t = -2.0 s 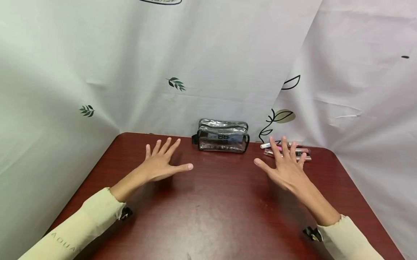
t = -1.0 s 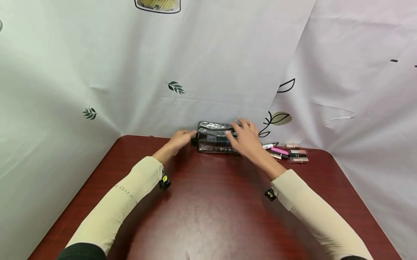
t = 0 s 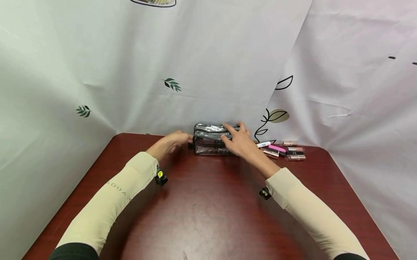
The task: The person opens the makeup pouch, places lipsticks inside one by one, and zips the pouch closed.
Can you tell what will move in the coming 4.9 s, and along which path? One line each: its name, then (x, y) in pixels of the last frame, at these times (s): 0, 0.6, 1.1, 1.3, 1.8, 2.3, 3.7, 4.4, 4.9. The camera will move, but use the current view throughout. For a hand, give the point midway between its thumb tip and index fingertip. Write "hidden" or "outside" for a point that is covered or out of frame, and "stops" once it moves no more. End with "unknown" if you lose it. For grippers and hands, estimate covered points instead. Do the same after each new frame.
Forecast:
left hand: (188, 138) (187, 142) (188, 143) (187, 141) (185, 135) (187, 132) (208, 132) stops
right hand: (220, 128) (220, 131) (216, 132) (215, 132) stops

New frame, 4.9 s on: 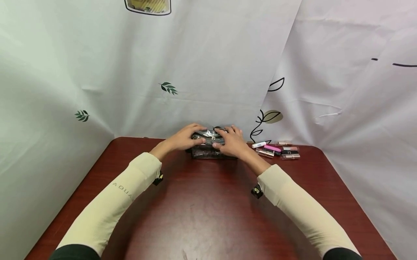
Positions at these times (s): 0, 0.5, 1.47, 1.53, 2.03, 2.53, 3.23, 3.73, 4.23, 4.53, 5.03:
right hand: (211, 136) (211, 140) (217, 133) (220, 132) (243, 135) unknown

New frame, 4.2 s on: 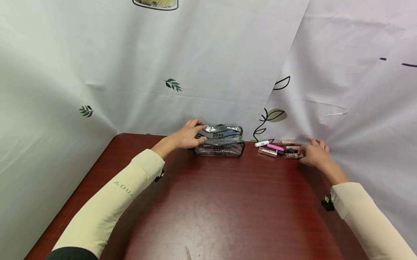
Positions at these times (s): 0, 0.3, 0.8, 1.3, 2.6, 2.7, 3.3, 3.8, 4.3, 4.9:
silver and rose lipstick: (294, 155) (294, 155) (293, 156) (296, 155) (246, 132) (244, 133) (233, 133) (221, 153) stops
right hand: (301, 159) (303, 159) (302, 161) (306, 159) (252, 134) (249, 135) (238, 133) (236, 133) (243, 133) (263, 145)

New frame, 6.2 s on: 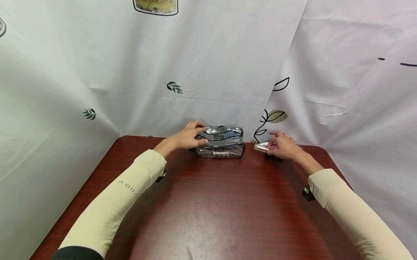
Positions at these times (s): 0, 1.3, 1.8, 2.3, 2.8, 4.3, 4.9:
silver and pink lipstick: (263, 148) (233, 133) hidden hidden hidden hidden hidden
black lipstick with copper band: (277, 157) (277, 157) (277, 157) (277, 157) (273, 155) (254, 133) (236, 133)
right hand: (267, 152) (235, 134) (240, 136) (259, 144) (275, 157) (254, 137) (239, 135)

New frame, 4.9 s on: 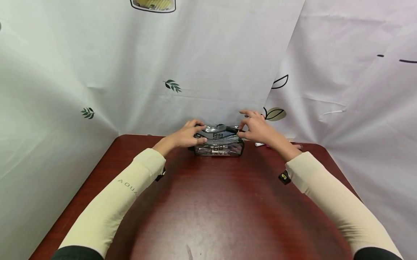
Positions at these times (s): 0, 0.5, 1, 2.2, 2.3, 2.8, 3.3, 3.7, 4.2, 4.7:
right hand: (238, 134) (233, 133) (241, 134) (296, 152) (297, 153) (295, 155) (286, 154) stops

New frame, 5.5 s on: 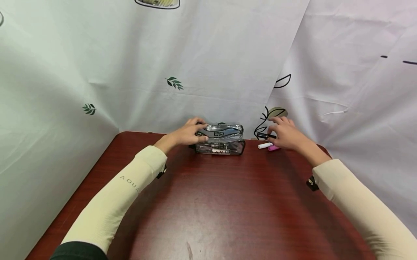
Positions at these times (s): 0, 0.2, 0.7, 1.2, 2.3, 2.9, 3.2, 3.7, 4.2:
glossy black lipstick: (267, 136) (261, 131) (247, 129) (236, 130) hidden hidden hidden hidden hidden
right hand: (268, 138) (263, 133) (249, 131) (237, 131) (244, 134) (269, 143) (274, 147) (277, 149) (281, 147)

